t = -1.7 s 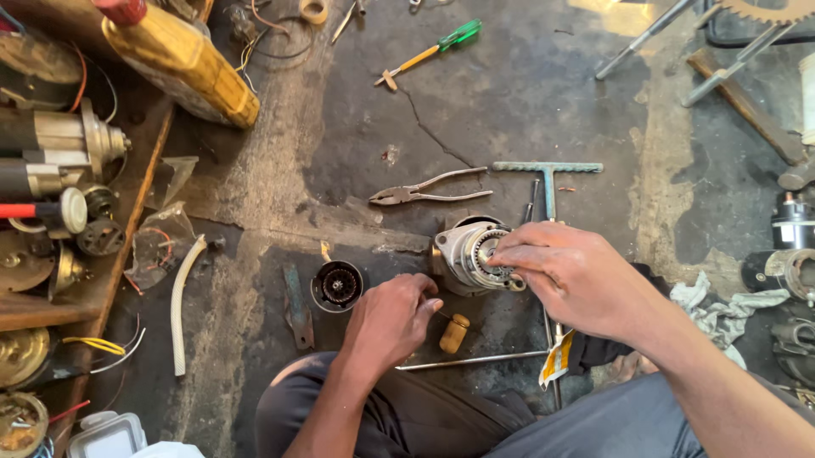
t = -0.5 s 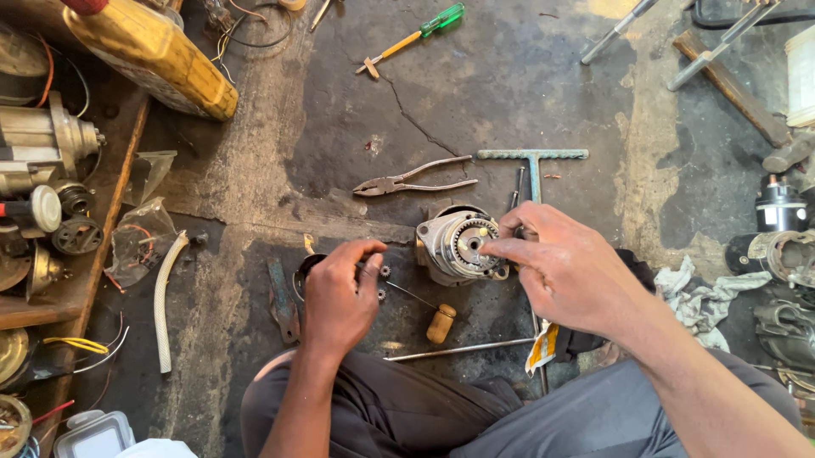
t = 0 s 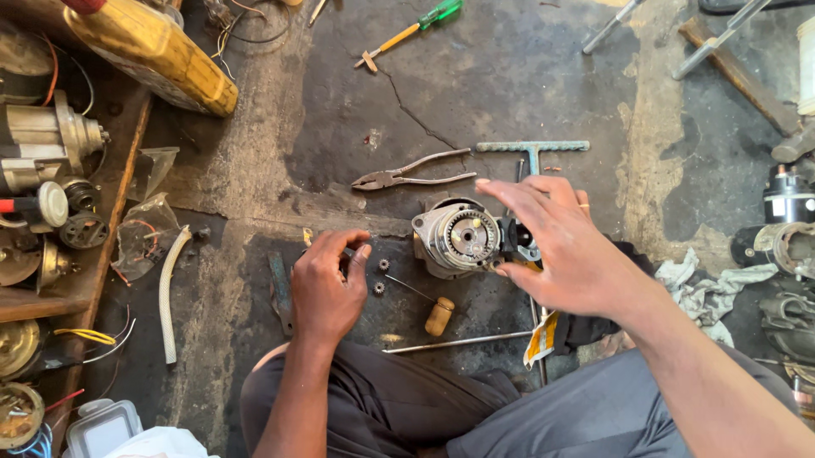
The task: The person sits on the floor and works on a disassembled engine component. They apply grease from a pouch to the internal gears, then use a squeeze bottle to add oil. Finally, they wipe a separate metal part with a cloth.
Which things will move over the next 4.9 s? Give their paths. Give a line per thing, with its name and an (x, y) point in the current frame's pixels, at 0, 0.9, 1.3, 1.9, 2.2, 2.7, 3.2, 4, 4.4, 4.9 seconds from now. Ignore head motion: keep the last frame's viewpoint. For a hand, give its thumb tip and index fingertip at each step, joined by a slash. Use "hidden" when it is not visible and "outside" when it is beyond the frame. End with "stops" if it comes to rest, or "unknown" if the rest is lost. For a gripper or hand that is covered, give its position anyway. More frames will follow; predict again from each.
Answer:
small metal planet gear: (383, 265) hidden hidden hidden (454, 343) (479, 362) (479, 217) (474, 226) stops
small metal planet gear: (378, 289) hidden hidden hidden hidden hidden hidden hidden hidden (390, 210)
left hand: (366, 247)/(364, 232) (378, 266)/(372, 260) (387, 273)/(377, 262) (384, 261)/(385, 258) (447, 343)/(431, 326) (463, 361)/(452, 333) (374, 192)/(363, 188) (370, 193)/(366, 190) (374, 194)/(369, 192) (390, 216)/(388, 196)
right hand: (504, 275)/(484, 183) (554, 228)/(555, 144) (563, 211)/(574, 129) (579, 210)/(593, 137) (530, 361)/(524, 321) (498, 378)/(487, 346) (490, 232)/(480, 204) (490, 238)/(473, 212) (487, 241)/(472, 213) (490, 241)/(468, 220)

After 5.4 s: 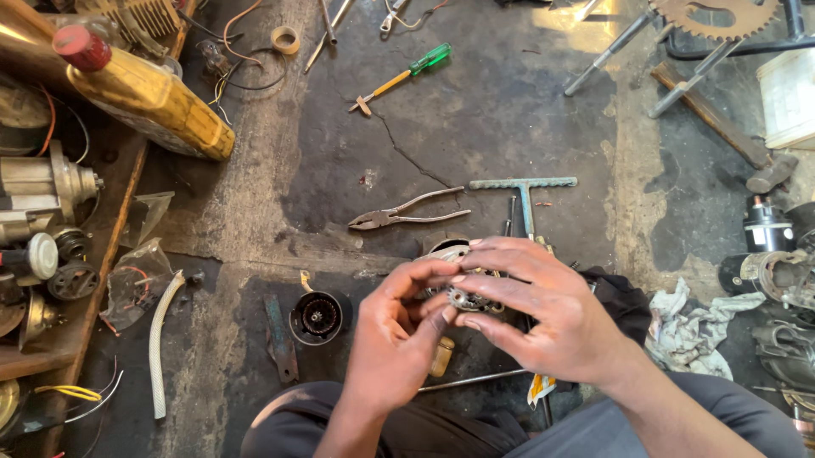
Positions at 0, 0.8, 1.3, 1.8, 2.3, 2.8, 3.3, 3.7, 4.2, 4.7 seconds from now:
small metal planet gear: (458, 295) (559, 261) (505, 274) (470, 286) (469, 280) (464, 284) stops
left hand: (455, 306)/(455, 262) (408, 279)/(402, 245) (398, 267)/(399, 243) (397, 265)/(397, 240) (417, 278)/(420, 243) (412, 303)/(441, 257) (411, 309)/(439, 260) stops
right hand: (473, 321)/(463, 280) (588, 268)/(558, 246) (507, 288)/(507, 256) (475, 304)/(468, 277) (473, 299)/(466, 276) (470, 300)/(454, 274) (470, 302)/(460, 274) (465, 300)/(458, 276) (466, 300)/(458, 277) (474, 305)/(466, 282)

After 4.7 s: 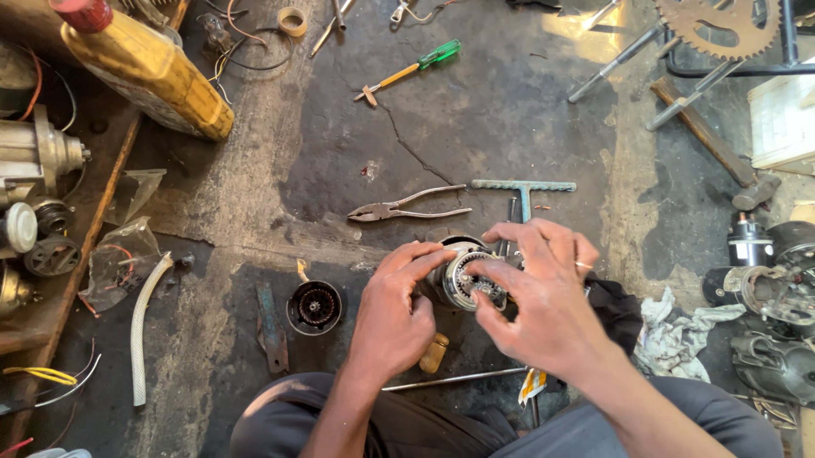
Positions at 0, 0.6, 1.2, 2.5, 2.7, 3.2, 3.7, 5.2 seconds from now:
yellow and white grease pouch: (532, 384) (532, 384) (532, 384) (571, 362) (573, 360) (525, 409) (468, 409) outside
black cloth: (616, 314) (616, 314) (616, 314) (626, 344) (635, 352) (645, 342) (645, 357) (645, 357)
left hand: (414, 303)/(448, 254) (413, 302)/(447, 254) (409, 304)/(447, 255) (577, 384)/(545, 326) (570, 364)/(561, 349) (486, 395)/(499, 385) (417, 439)/(419, 406) (496, 425)/(500, 410)
right hand: (480, 300)/(473, 277) (514, 291)/(505, 266) (528, 297)/(489, 267) (653, 356)/(622, 293) (646, 347)/(630, 311) (630, 377)/(608, 339) (668, 351)/(663, 317) (528, 447)/(508, 426)

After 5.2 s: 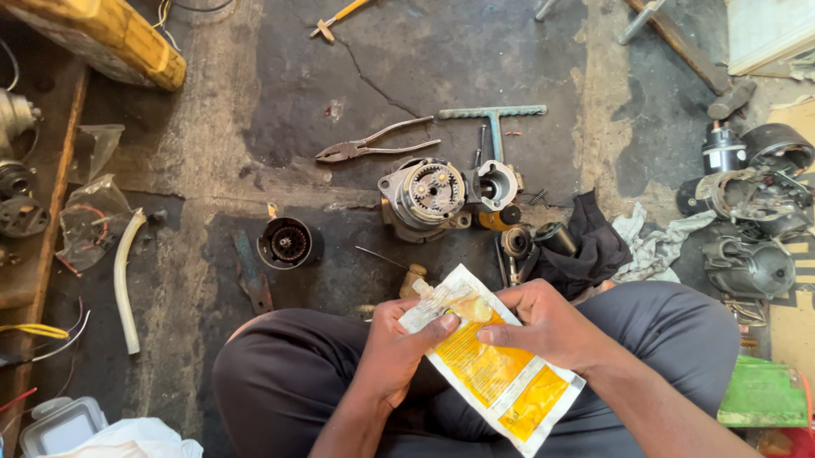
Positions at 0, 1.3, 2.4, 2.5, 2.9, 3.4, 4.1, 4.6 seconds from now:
yellow and white grease pouch: (490, 360) (472, 383) (450, 359) (436, 354) (352, 260) (363, 249) (380, 250) (381, 251)
left hand: (452, 319)/(458, 309) (465, 337)/(471, 328) (432, 312)/(443, 306) (424, 305)/(431, 303) (318, 209)/(322, 193) (330, 205)/(346, 183) (359, 202)/(367, 182) (363, 205)/(366, 183)
right hand: (483, 336)/(468, 324) (482, 311)/(476, 315) (493, 373)/(485, 324) (522, 349)/(500, 300) (497, 258)/(466, 191) (478, 261)/(455, 185) (465, 254)/(449, 186) (450, 258)/(445, 181)

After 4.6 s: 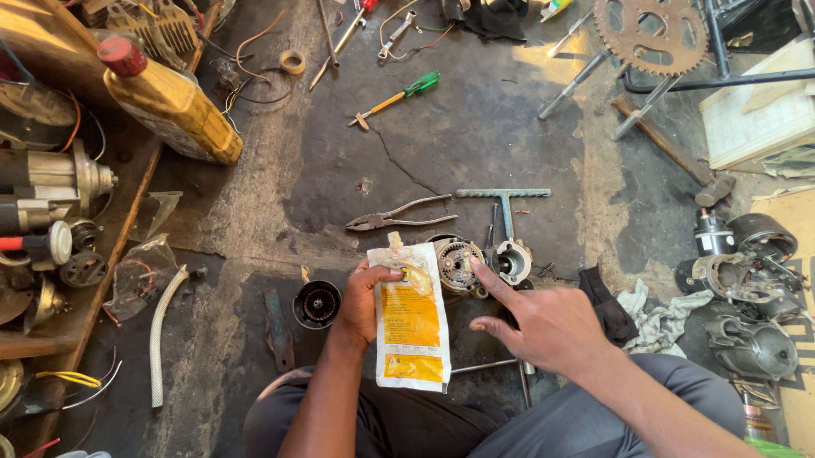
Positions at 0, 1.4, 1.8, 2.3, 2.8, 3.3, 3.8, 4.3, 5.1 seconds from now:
yellow and white grease pouch: (409, 318) (408, 316) (408, 314) (408, 311) (409, 311) (407, 311) (408, 310) (406, 312) (402, 347)
left hand: (395, 275)/(398, 256) (394, 274)/(401, 254) (392, 271)/(396, 253) (392, 271)/(396, 251) (393, 271)/(400, 249) (391, 271)/(401, 252) (392, 271)/(406, 251) (392, 272)/(419, 243) (392, 295)/(398, 287)
right hand: (476, 327)/(471, 258) (501, 328)/(462, 273) (494, 325)/(463, 281) (436, 349)/(462, 267) (502, 287)/(458, 262) (480, 335)/(501, 273) (478, 336)/(527, 271) (461, 291)/(530, 215) (463, 347)/(477, 285)

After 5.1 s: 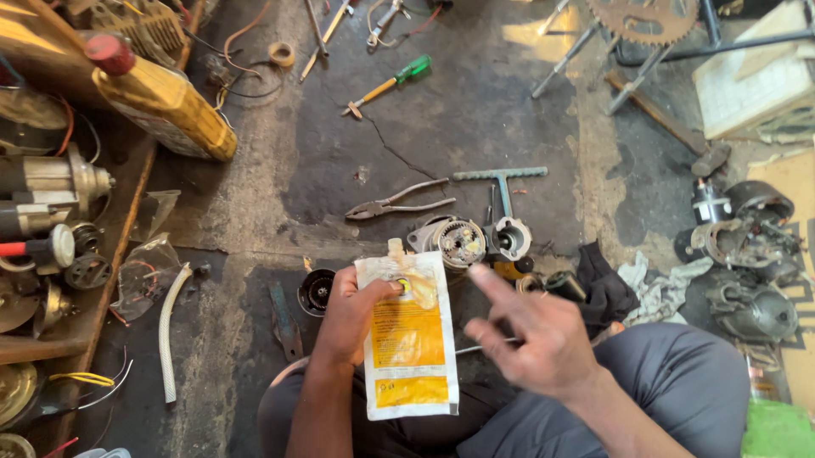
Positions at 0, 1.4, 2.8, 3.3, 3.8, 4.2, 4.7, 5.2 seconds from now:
yellow and white grease pouch: (407, 336) (384, 342) (380, 329) (380, 330) (379, 332) (396, 335) (477, 356) (484, 371)
left hand: (395, 285)/(401, 276) (379, 288)/(384, 285) (365, 275)/(369, 267) (367, 277)/(373, 271) (366, 277)/(373, 270) (388, 282)/(395, 280) (467, 324)/(469, 303) (470, 331)/(476, 314)
right hand: (468, 331)/(480, 268) (516, 313)/(488, 258) (458, 304)/(478, 245) (444, 326)/(484, 243) (459, 321)/(473, 264) (489, 302)/(486, 257) (475, 335)/(522, 250) (484, 344)/(510, 257)

